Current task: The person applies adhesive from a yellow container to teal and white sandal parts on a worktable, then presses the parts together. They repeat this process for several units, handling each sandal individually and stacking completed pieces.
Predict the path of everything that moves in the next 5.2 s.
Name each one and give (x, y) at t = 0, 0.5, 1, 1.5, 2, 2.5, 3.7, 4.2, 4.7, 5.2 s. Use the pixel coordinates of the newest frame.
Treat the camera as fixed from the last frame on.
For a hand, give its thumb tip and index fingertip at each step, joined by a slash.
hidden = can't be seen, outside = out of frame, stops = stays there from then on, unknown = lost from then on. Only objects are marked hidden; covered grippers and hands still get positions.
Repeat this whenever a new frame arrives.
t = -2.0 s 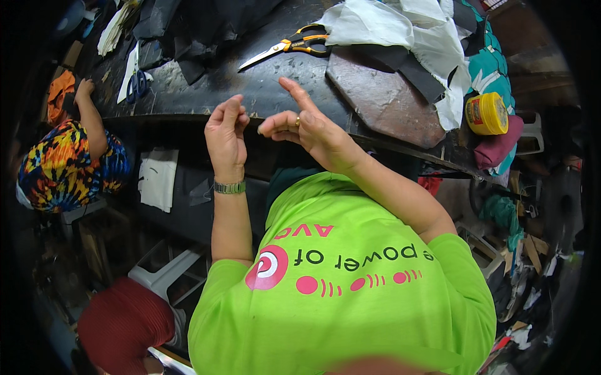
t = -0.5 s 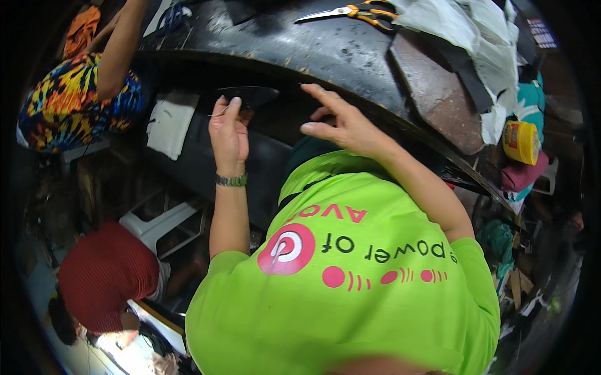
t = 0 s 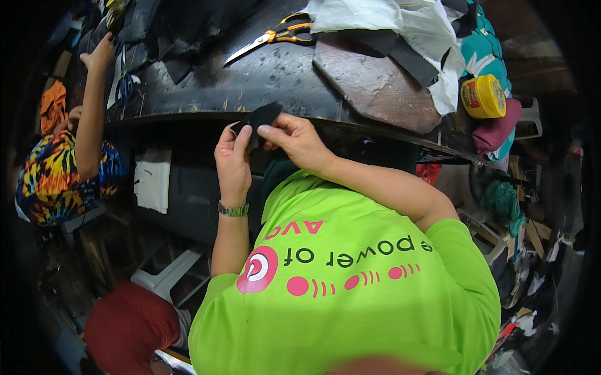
black fabric scrap: (257, 120) (264, 130) (271, 140) (282, 122) (286, 126) (293, 133) (298, 103) (293, 134) (285, 179) (321, 115)
left hand: (247, 128)/(245, 121) (253, 146)/(264, 126) (241, 129)/(255, 134) (248, 138)/(260, 126) (267, 132)/(270, 127) (265, 136)/(265, 131) (283, 125)/(280, 112) (289, 152)/(277, 146) (264, 172)/(258, 170) (311, 125)/(313, 125)
right hand: (260, 133)/(263, 137) (258, 145)/(252, 149) (267, 171)/(265, 159) (256, 142)/(270, 139) (273, 122)/(284, 126) (377, 42)/(358, 37) (299, 120)/(285, 119) (300, 118)/(288, 138) (416, 34)/(383, 16) (348, 141)/(292, 90)

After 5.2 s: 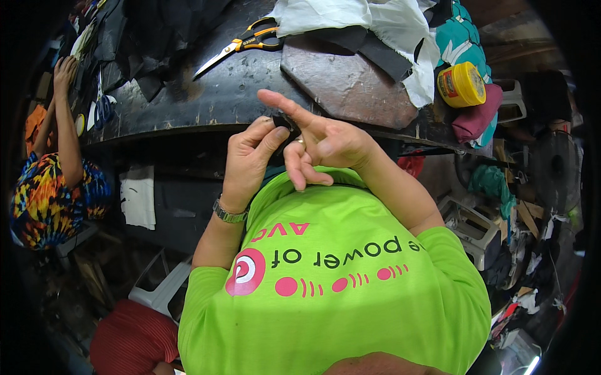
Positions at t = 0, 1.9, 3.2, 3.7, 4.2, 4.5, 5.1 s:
black fabric scrap: (284, 125) (274, 135) (317, 104) (268, 137) (230, 167) (238, 149) (257, 109)
small dark fabric strip: (184, 213) (184, 213) hidden (197, 200) hidden hidden hidden
left hand: (283, 132)/(285, 132) (273, 139)/(278, 124) (197, 200)/(186, 199) (190, 196)/(183, 196) (222, 162)/(225, 147) (214, 160)/(206, 156) (232, 187)/(229, 175)
right hand: (317, 147)/(260, 99) (292, 161)/(281, 150) (319, 103)/(310, 88) (276, 145)/(265, 135) (240, 170)/(221, 162) (253, 139)/(261, 147) (256, 93)/(257, 108)

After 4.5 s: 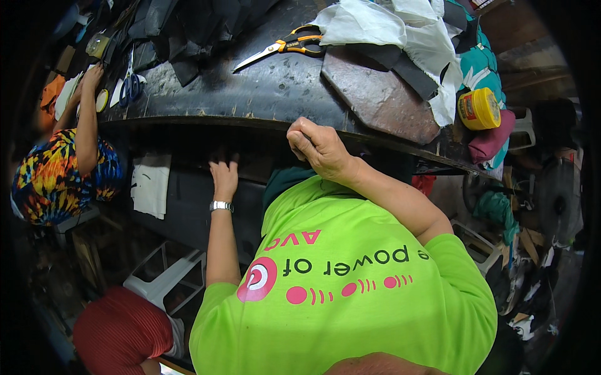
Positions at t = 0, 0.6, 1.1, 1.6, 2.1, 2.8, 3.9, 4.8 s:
black fabric scrap: (271, 146) (296, 110) (285, 86) (309, 62) (288, 46) (323, 37) (343, 86) (301, 104)
left hand: (235, 158)/(227, 153) (248, 188)/(246, 176) (235, 222)/(240, 211) (228, 173)/(226, 166) (262, 75)/(270, 71) (305, 20)/(337, 21) (332, 93)/(347, 82) (295, 86)/(301, 78)
right hand: (288, 137)/(294, 147) (298, 94)/(295, 109) (294, 87)/(282, 89) (299, 39)/(303, 69) (314, 39)/(288, 24) (310, 77)/(313, 38) (379, 72)/(349, 89) (290, 128)/(300, 113)

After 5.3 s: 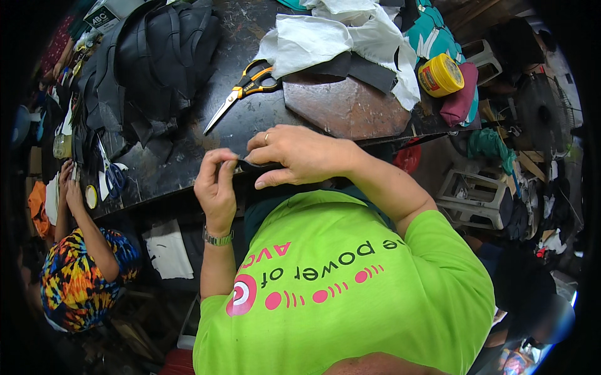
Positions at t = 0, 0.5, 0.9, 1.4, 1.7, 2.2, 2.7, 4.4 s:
orange and black scissors: (238, 92) (237, 92) (221, 90) (334, 64) (394, 53) (342, 63) (404, 57) (372, 76)
white cloth with black panels: (340, 45) (340, 45) (340, 45) (340, 45) (344, 50) (344, 64) (332, 86) (305, 78)
left hand: (231, 160)/(233, 157) (213, 213)/(212, 208) (215, 213)/(211, 204) (270, 122)/(267, 102) (311, 73)/(312, 56) (304, 90)/(300, 80) (287, 98)/(285, 91) (227, 100)/(241, 78)
right hand: (260, 185)/(257, 167) (251, 84)/(238, 74) (248, 90)/(225, 78) (351, 98)/(335, 55) (378, 84)/(378, 51) (358, 87)/(357, 60) (384, 83)/(401, 54) (363, 110)/(366, 74)

